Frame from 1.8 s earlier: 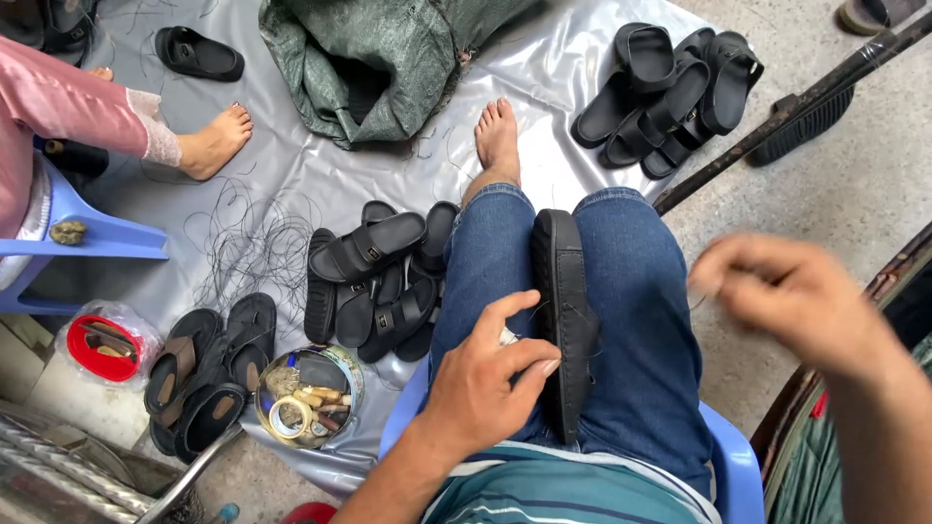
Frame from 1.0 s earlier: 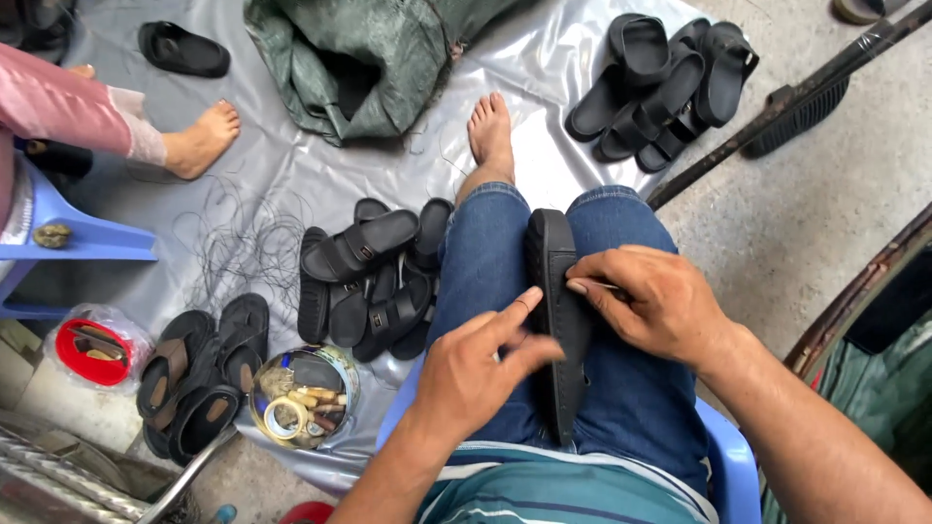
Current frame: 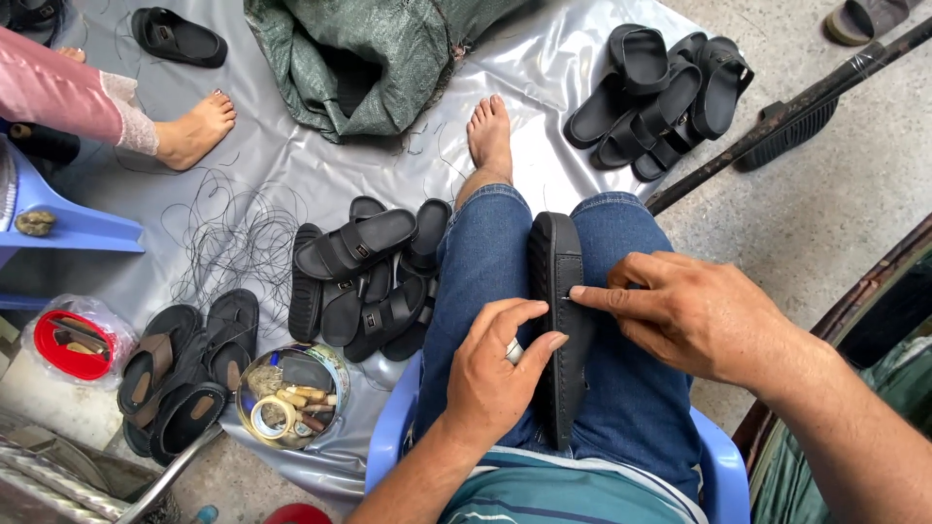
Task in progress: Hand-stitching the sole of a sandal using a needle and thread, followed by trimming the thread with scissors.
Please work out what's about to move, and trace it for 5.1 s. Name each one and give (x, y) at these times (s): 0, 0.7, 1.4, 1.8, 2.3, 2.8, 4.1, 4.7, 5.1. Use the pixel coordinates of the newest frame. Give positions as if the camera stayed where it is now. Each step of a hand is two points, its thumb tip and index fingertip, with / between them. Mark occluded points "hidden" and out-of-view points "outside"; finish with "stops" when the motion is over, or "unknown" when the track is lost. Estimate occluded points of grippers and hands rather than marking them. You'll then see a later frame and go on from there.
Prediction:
stitching awl needle: (591, 298) (584, 300) (585, 294) (602, 294) (624, 293) (600, 322) (622, 285) (595, 289) (590, 288)
left hand: (559, 337)/(542, 304) (555, 340)/(550, 312) (546, 339)/(559, 329) (530, 330)/(577, 271) (569, 302)/(576, 295) (565, 353)/(568, 345) (516, 323)/(545, 286) (567, 329)/(544, 291) (562, 324)/(545, 295)
right hand: (621, 318)/(572, 290) (598, 314)/(566, 292) (608, 315)/(583, 290) (614, 330)/(576, 290) (671, 324)/(619, 278) (596, 331)/(597, 305) (584, 287)/(578, 279) (622, 308)/(571, 279) (617, 308)/(574, 278)

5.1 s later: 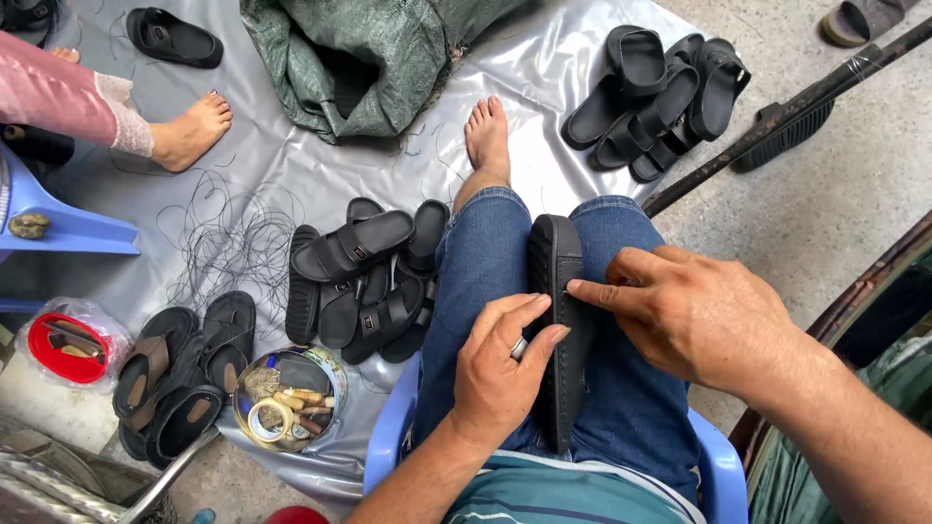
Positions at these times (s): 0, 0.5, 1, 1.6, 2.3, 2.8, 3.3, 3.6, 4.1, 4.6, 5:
stitching awl needle: (588, 293) (581, 291) (581, 284) (611, 296) (643, 311) (602, 319) (625, 292) (604, 280) (621, 279) (594, 285) (592, 283)
thin black thread: hidden hidden hidden hidden (590, 302) (592, 313) (594, 322) hidden hidden hidden hidden
left hand: (561, 329)/(544, 300) (556, 331)/(550, 306) (503, 327)/(509, 321) (528, 317)/(571, 266) (567, 290)/(566, 298) (562, 360)/(560, 358) (517, 324)/(527, 302) (487, 382)/(532, 383) (500, 321)/(532, 284) (554, 328)/(535, 286) (559, 322)/(543, 291)
right hand: (615, 313)/(572, 283) (601, 300)/(569, 286) (598, 299)/(582, 279) (603, 319)/(573, 282) (616, 343)/(594, 243) (596, 332)/(616, 333) (601, 300)/(601, 286) (585, 276)/(580, 268) (591, 282)/(592, 277) (622, 307)/(576, 276) (622, 300)/(569, 274)

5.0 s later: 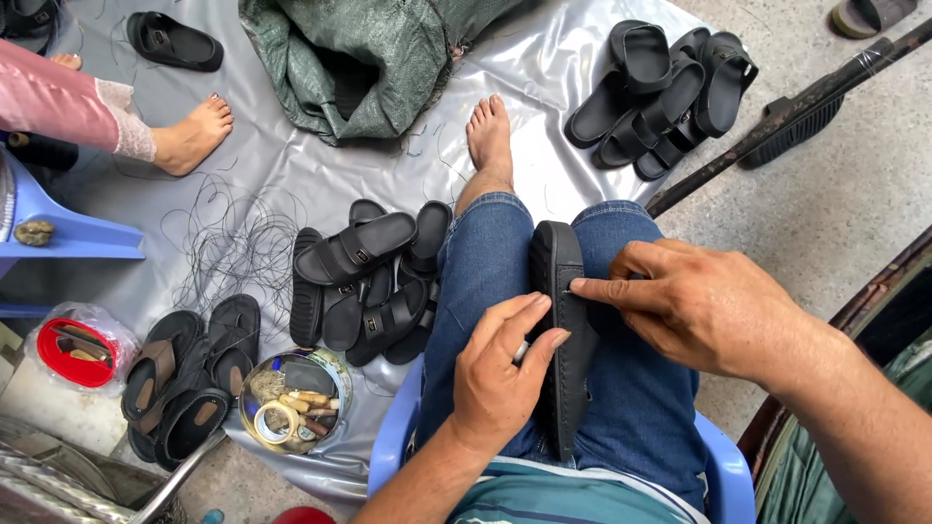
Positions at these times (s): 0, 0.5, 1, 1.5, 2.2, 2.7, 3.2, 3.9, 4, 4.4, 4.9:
stitching awl needle: (594, 293) (589, 287) (585, 289) (583, 293) (581, 296) (627, 307) (676, 317) (710, 277) (695, 276) (600, 274) (613, 269)
left hand: (561, 332)/(544, 301) (565, 333)/(557, 302) (587, 349)/(551, 301) (567, 350)/(550, 307) (516, 343)/(528, 346) (518, 333)/(569, 274) (572, 308)/(578, 292) (544, 374)/(545, 374) (526, 371)/(546, 359) (493, 420)/(518, 422) (530, 311)/(547, 281)
right hand: (625, 310)/(571, 283) (610, 300)/(574, 284) (597, 304)/(574, 281) (601, 305)/(567, 287) (601, 321)/(577, 292) (609, 334)/(566, 288) (653, 349)/(621, 245) (668, 284)/(661, 284) (660, 292)/(660, 239) (582, 277)/(577, 271) (581, 267)/(579, 262)

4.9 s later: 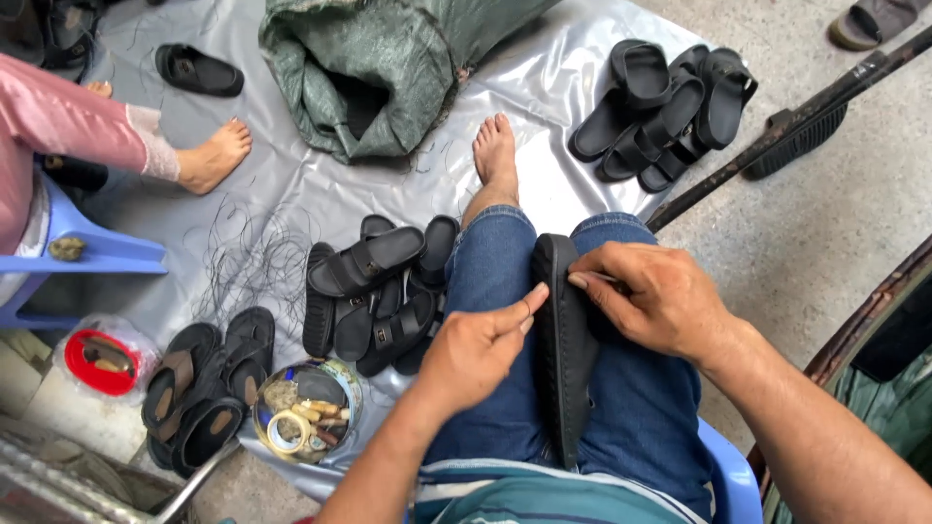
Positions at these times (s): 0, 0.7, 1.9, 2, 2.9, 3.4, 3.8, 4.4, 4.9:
stitching awl needle: (606, 279) (589, 294) (575, 289) (576, 288) (634, 296) (672, 302) (630, 297) (632, 189) (629, 183)
left hand: (528, 320)/(544, 292) (550, 338)/(526, 295) (563, 331)/(553, 303) (566, 329)/(556, 303) (525, 320)/(579, 265) (572, 297)/(577, 290) (570, 342)/(565, 338) (530, 373)/(550, 386) (532, 313)/(548, 278)
right hand: (576, 278)/(573, 272) (621, 318)/(568, 287) (589, 299)/(578, 288) (588, 298)/(586, 288) (617, 323)/(578, 279) (642, 331)/(613, 252) (609, 303)/(616, 293) (597, 207)/(597, 214) (592, 197)/(598, 213)

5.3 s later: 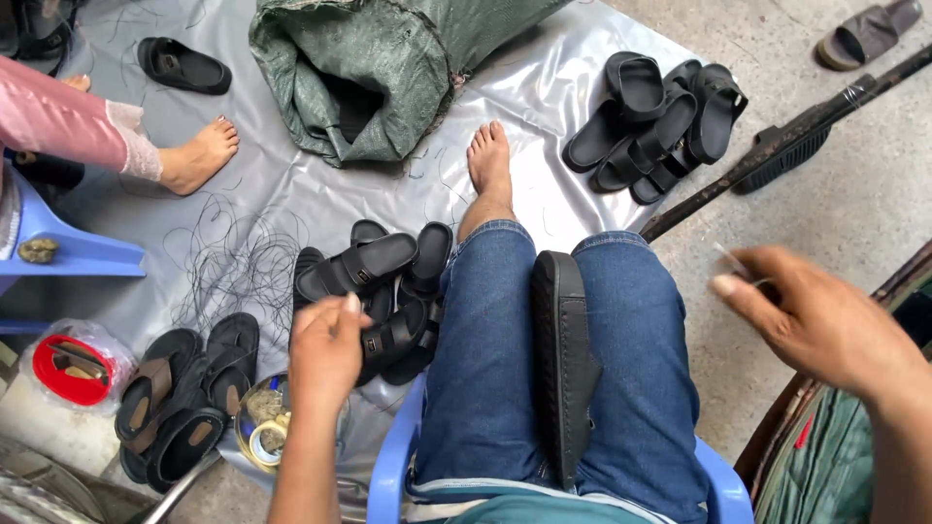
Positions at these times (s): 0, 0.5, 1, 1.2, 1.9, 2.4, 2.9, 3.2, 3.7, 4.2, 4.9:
stitching awl needle: (740, 268) (591, 302) (593, 299) (596, 298) (581, 296) (581, 294) (610, 299) (631, 302) (649, 299) (646, 229) (667, 255)
left hand: (350, 301)/(369, 322) (561, 339)/(542, 307) (559, 334)/(554, 312) (569, 335)/(563, 311) (494, 340)/(503, 335) (539, 324)/(556, 272) (590, 319)/(587, 286) (557, 290)/(552, 301) (541, 345)/(540, 285) (557, 365)/(534, 289) (379, 291)/(378, 276)
right hand: (714, 283)/(727, 262) (621, 322)/(568, 295) (622, 322)/(576, 293) (621, 319)/(585, 296) (603, 315)/(585, 292) (600, 318)/(574, 290) (685, 325)/(629, 276) (596, 311)/(585, 308) (613, 319)/(609, 328) (626, 241)/(630, 259) (698, 290)/(661, 246)

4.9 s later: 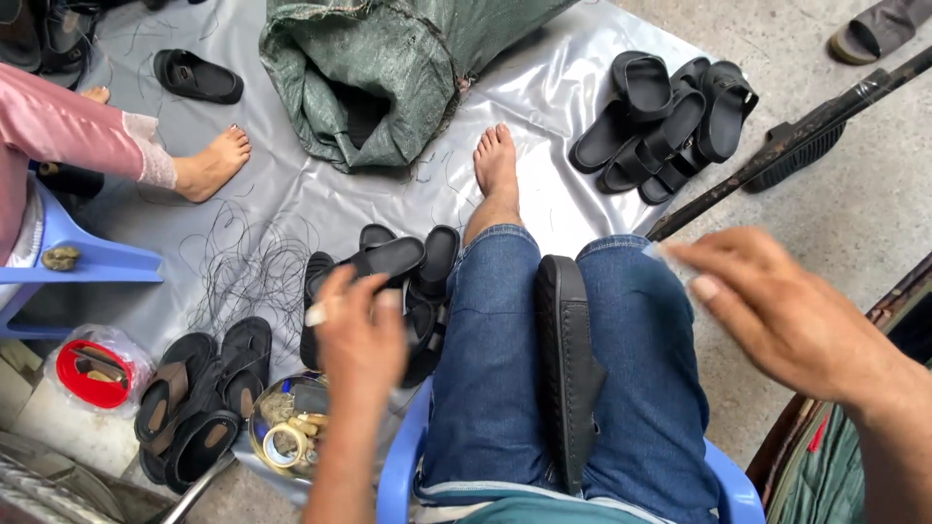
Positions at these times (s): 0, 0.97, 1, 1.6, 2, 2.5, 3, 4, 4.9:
stitching awl needle: (670, 259) (597, 295) (596, 296) (593, 294) (584, 298) (603, 302) (623, 306) (634, 210) (595, 311)
thin black thread: hidden hidden hidden (539, 320) (545, 302) (561, 301) (578, 300) (518, 315) hidden
left hand: (385, 296)/(384, 281) (573, 346)/(566, 318) (573, 346)/(566, 318) (500, 352)/(512, 344) (540, 309)/(526, 280) (585, 326)/(578, 273) (554, 310)/(561, 302) (541, 370)/(545, 308) (487, 306)/(486, 274)
right hand: (702, 295)/(664, 250) (619, 310)/(581, 292) (618, 310)/(579, 293) (605, 317)/(585, 290) (601, 320)/(578, 292) (690, 313)/(633, 262) (590, 322)/(616, 332) (598, 227)/(612, 241) (631, 339)/(578, 308)

